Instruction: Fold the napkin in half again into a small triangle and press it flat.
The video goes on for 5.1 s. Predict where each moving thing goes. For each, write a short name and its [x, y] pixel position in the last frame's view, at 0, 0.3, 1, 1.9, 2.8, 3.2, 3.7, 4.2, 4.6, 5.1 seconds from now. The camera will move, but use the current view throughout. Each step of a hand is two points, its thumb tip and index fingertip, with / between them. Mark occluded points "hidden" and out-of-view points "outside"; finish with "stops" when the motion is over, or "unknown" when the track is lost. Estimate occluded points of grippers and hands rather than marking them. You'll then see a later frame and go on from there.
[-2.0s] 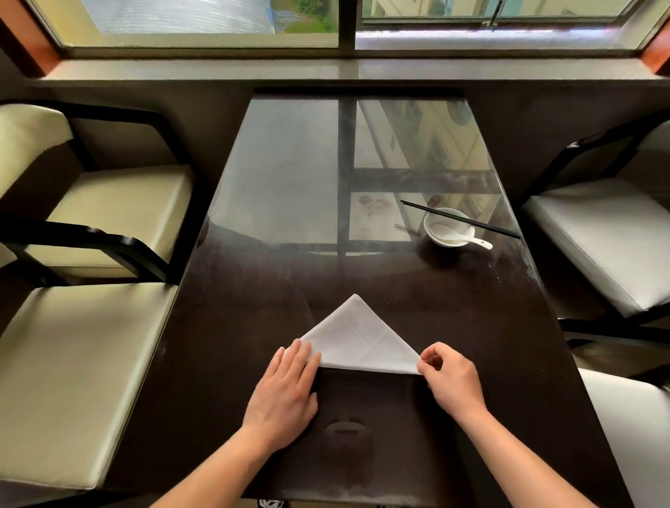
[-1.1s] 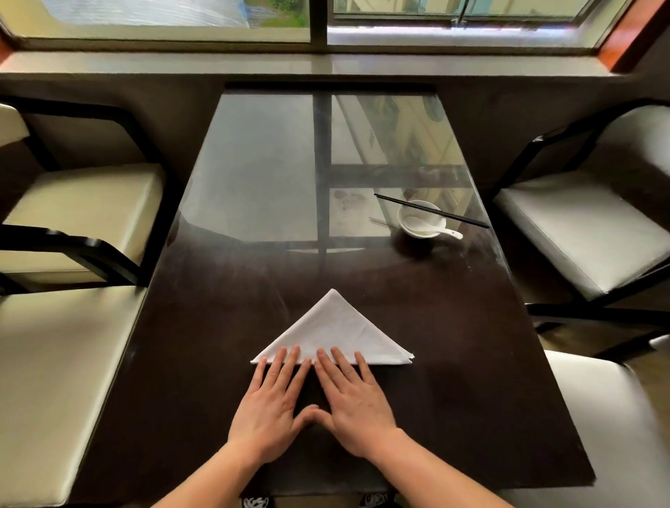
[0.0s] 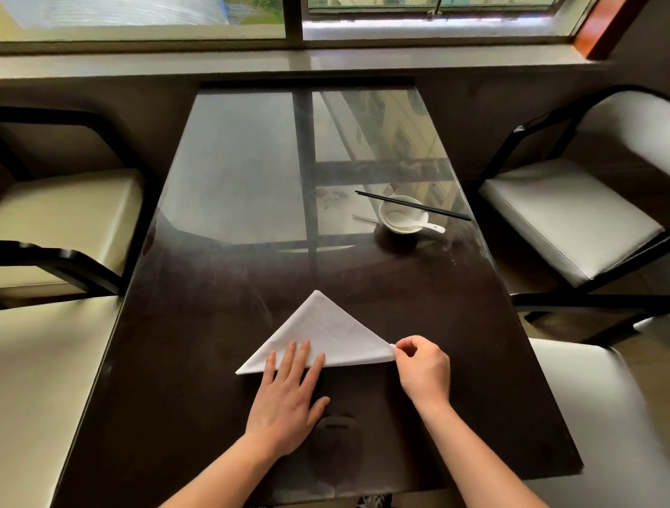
left hand: [326, 397]/[319, 357] [329, 399]/[327, 358] [334, 401]/[327, 359] [339, 347]/[319, 304] [273, 388]/[261, 346] [272, 391]/[260, 351] [271, 390]/[258, 348] [274, 389]/[260, 348] [309, 391]/[306, 343] [297, 414]/[279, 367]
right hand: [395, 345]/[395, 350] [398, 349]/[396, 354] [355, 403]/[370, 350] [353, 404]/[370, 355] [354, 402]/[373, 353] [251, 396]/[259, 341] [279, 340]/[297, 292] [360, 349]/[388, 308] [388, 352]/[400, 334] [370, 345]/[388, 321]

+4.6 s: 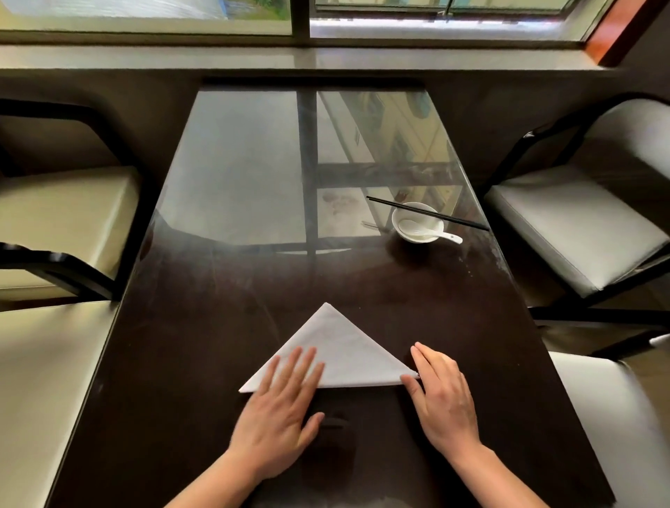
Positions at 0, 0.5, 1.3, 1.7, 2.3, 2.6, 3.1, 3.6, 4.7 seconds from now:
white cloth napkin: [329, 354] [329, 354] [329, 354] [329, 354] [328, 355] [329, 355] [329, 353] [331, 351] [400, 316]
left hand: [320, 415]/[317, 361] [307, 440]/[287, 386] [268, 423]/[243, 381] [230, 391]/[224, 379] [264, 366]/[247, 382] [257, 372]/[249, 381] [254, 368]/[259, 373] [264, 360]/[268, 358] [339, 325]/[342, 320]
right hand: [406, 374]/[417, 352] [385, 364]/[402, 336] [383, 363]/[403, 331] [399, 362]/[410, 346] [391, 360]/[406, 369] [393, 368]/[403, 367] [389, 370]/[400, 377] [398, 368]/[401, 366] [481, 332]/[482, 333]

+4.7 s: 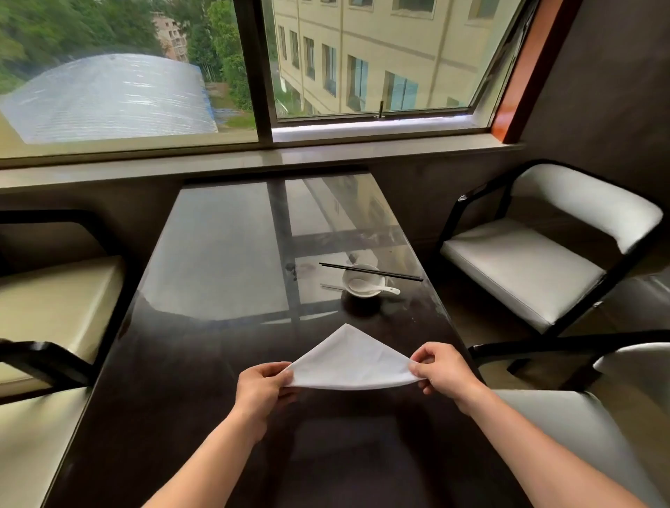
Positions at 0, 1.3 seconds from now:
white cloth napkin: [349, 362] [370, 334]
left hand: [292, 374]/[295, 370] [323, 338]/[325, 338]
right hand: [414, 367]/[414, 368] [422, 332]/[424, 329]

